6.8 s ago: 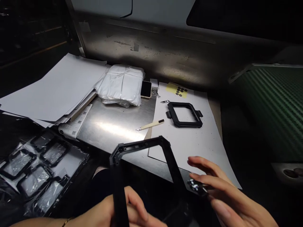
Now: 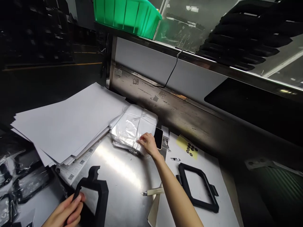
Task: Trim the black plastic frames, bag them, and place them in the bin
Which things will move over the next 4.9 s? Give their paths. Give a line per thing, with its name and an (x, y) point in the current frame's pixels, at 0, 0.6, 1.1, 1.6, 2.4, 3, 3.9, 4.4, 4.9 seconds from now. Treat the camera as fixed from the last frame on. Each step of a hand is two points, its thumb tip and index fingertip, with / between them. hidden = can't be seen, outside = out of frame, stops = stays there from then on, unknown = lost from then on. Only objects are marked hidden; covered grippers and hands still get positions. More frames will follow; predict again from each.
black plastic frame: outside (94, 199) outside outside outside outside outside (31, 209) (42, 209)
clear plastic bag: (133, 127) (134, 130) (140, 181) outside outside outside outside (24, 214) (38, 211)
right hand: (138, 138)/(139, 135) (143, 144)/(145, 139) (123, 209)/(127, 216) outside outside outside outside (44, 187)/(46, 186) (52, 193)/(55, 191)

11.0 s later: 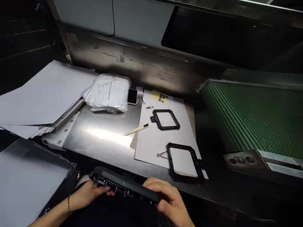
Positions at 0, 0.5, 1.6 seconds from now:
black plastic frame: (125, 186) (115, 200) (114, 209)
left hand: (111, 186)/(116, 187) (111, 195)/(111, 198) (109, 205)/(109, 209)
right hand: (159, 205)/(143, 194) (124, 207)/(132, 226) (124, 216)/outside

